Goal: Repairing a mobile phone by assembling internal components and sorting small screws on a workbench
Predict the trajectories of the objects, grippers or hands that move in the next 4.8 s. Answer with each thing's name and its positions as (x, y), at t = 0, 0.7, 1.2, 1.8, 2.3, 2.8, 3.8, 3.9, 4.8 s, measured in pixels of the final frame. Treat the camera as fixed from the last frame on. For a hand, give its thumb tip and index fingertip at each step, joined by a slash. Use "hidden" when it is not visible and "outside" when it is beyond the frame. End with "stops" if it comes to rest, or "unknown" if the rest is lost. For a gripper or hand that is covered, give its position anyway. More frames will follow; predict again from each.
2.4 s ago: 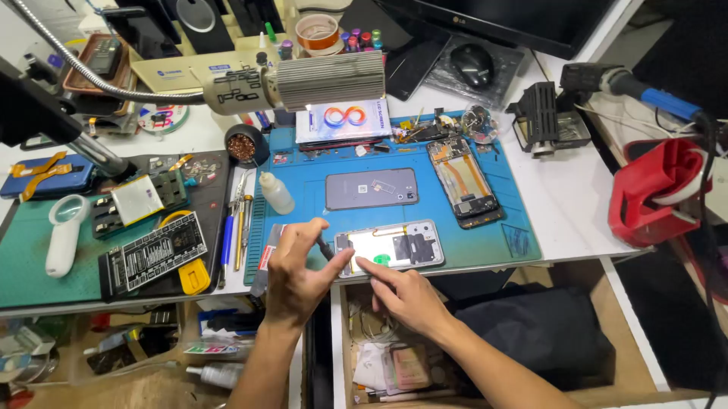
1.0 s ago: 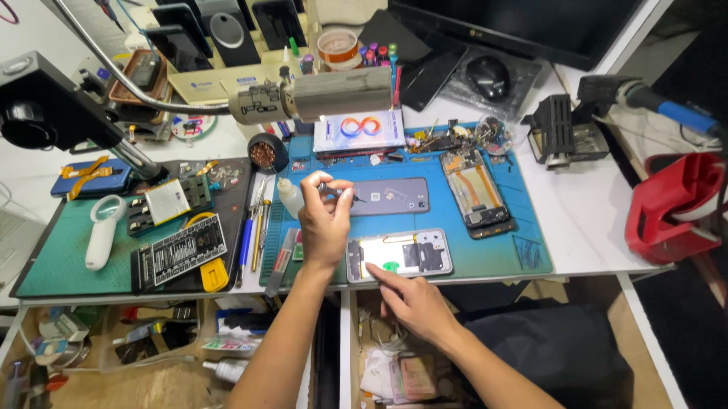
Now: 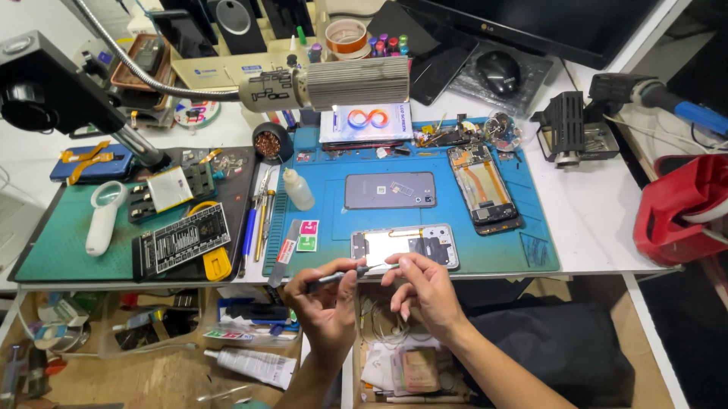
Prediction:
dark precision screwdriver: (345, 274) (353, 296) (359, 294) (390, 275) (423, 247) (428, 246) (451, 247) (443, 247) (459, 253)
left hand: (352, 279)/(323, 277) (368, 301)/(338, 300) (371, 299)/(345, 297) (401, 283)/(377, 277) (439, 254)/(435, 226) (441, 255)/(438, 227) (441, 263)/(468, 236) (459, 260)/(457, 226) (434, 260)/(456, 244)
right hand: (400, 260)/(387, 265) (403, 260)/(403, 281) (399, 263)/(404, 287) (417, 251)/(420, 276) (471, 246)/(445, 247) (459, 252)/(443, 259) (454, 249)/(455, 247) (446, 268)/(454, 262) (452, 252)/(442, 231)

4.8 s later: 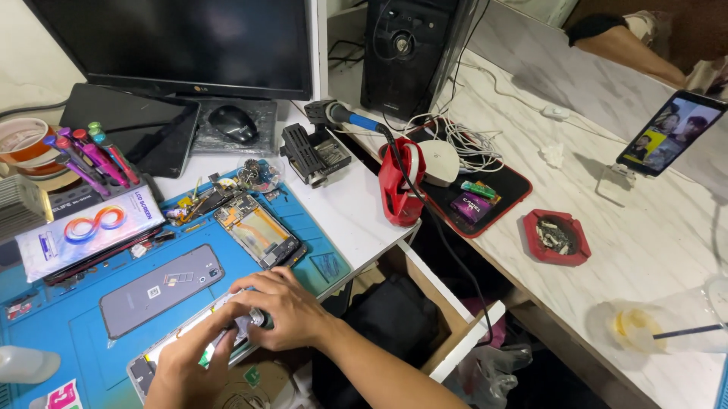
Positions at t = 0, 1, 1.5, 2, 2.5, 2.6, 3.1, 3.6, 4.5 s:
dark precision screwdriver: (253, 318) (207, 324) hidden hidden hidden hidden (205, 342) (138, 350) (79, 367)
left hand: (233, 340)/(243, 313) (227, 315)/(209, 298) (246, 323)/(247, 306) (241, 325)/(238, 303) (226, 317)/(213, 306) (227, 326)/(221, 309) (236, 320)/(212, 301) (169, 341)/(132, 326) (101, 352)/(59, 359)
right hand: (242, 324)/(230, 305) (286, 280)/(264, 289) (282, 287)/(260, 300) (271, 293)/(252, 313) (272, 292)/(250, 312) (272, 293)/(251, 314) (275, 292)/(254, 312) (276, 292)/(255, 312) (266, 296)/(238, 298)

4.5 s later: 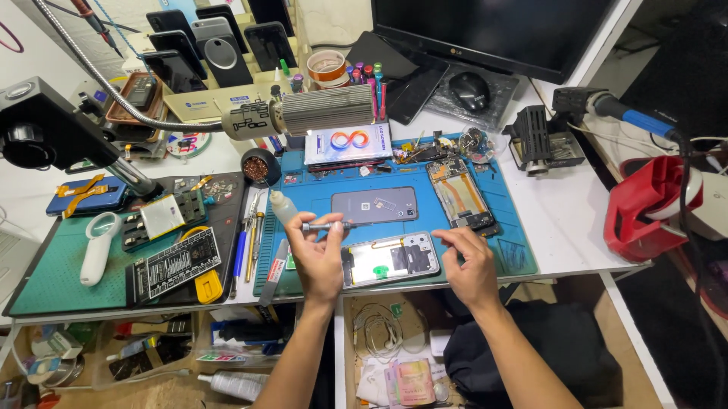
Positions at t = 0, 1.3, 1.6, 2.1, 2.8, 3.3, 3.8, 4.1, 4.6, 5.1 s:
dark precision screwdriver: (323, 227) (338, 251) (344, 253) (348, 254) (388, 276) (392, 281) (392, 280) (394, 279) (390, 279) (387, 273)
left hand: (337, 225)/(316, 216) (344, 249)/(319, 249) (352, 250)/(328, 249) (357, 255)/(334, 250) (398, 284)/(374, 282) (402, 288)/(381, 296) (402, 286)/(382, 297) (404, 283)/(384, 295) (400, 285)/(380, 293) (394, 283)/(373, 289)
right hand: (451, 247)/(431, 237) (446, 236)/(465, 254) (452, 235)/(458, 246) (467, 225)/(463, 240) (434, 238)/(427, 260) (428, 242)/(421, 259) (427, 243)/(418, 258) (428, 242)/(418, 255) (427, 244)/(418, 255) (421, 247)/(415, 257)

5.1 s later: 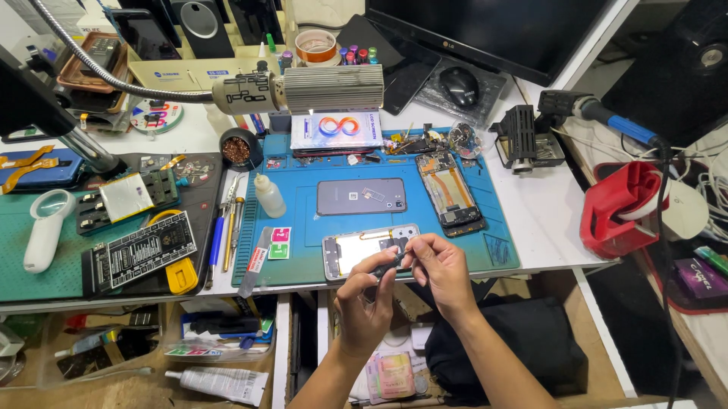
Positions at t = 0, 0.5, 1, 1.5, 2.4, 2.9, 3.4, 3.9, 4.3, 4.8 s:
left hand: (391, 277)/(372, 283) (378, 268)/(358, 272) (385, 272)/(363, 274) (390, 275)/(368, 279) (389, 274)/(369, 277) (389, 273)/(369, 276) (388, 273)/(368, 276) (393, 274)/(374, 274) (394, 274)/(373, 272) (399, 275)/(379, 274)
right hand: (414, 241)/(407, 251) (427, 234)/(427, 245) (433, 230)/(430, 246) (424, 233)/(421, 253) (418, 237)/(421, 256) (415, 239)/(420, 257) (418, 236)/(420, 257) (415, 239)/(422, 257) (412, 241)/(423, 258) (422, 235)/(399, 239)

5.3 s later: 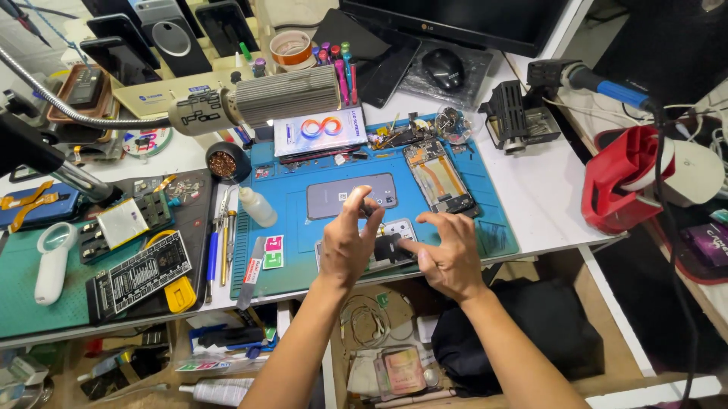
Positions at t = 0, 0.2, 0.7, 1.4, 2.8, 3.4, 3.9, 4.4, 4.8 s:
dark precision screwdriver: (369, 210) (374, 206) (374, 207) (384, 204) (379, 203) (384, 212) (381, 205) stops
left hand: (380, 210)/(367, 188) (385, 208)/(375, 182) (384, 211)/(378, 185) (389, 214)/(402, 187) (395, 199)/(385, 176) (396, 212)/(412, 184) (397, 203)/(399, 175) (404, 203)/(394, 175) (391, 203)/(394, 178)
right hand: (421, 251)/(401, 245) (416, 255)/(404, 252) (416, 254)/(405, 252) (465, 227)/(476, 190) (420, 243)/(422, 242) (423, 237)/(426, 238) (441, 218)/(443, 227) (442, 216)/(445, 235) (427, 221)/(429, 236)

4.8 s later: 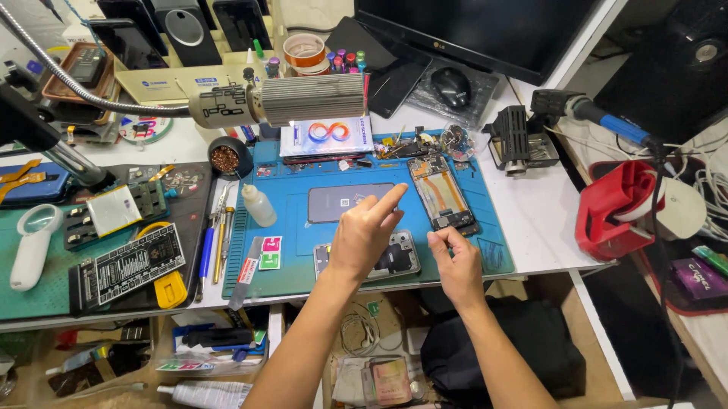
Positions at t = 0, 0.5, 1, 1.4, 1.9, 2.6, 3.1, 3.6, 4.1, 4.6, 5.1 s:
dark precision screwdriver: (387, 213) (385, 213) (381, 215) (398, 252) (401, 255) (401, 258) (403, 257) (411, 243) (419, 246) (415, 249) (410, 252)
left hand: (399, 213)/(405, 189) (400, 211)/(400, 184) (390, 222)/(386, 187) (407, 255)/(380, 233) (412, 258)/(384, 238) (411, 263)/(388, 247) (413, 262)/(389, 239) (418, 252)/(421, 215) (425, 255)/(433, 221) (433, 254)/(448, 230) (437, 259)/(433, 229)
right hand: (430, 234)/(431, 249) (451, 223)/(445, 257) (455, 223)/(447, 257) (451, 225)/(443, 258) (443, 227)/(438, 263) (442, 232)/(441, 265) (437, 232)/(436, 264) (474, 235)/(449, 225) (470, 236)/(446, 224) (433, 251)/(426, 259) (421, 278)/(426, 272)

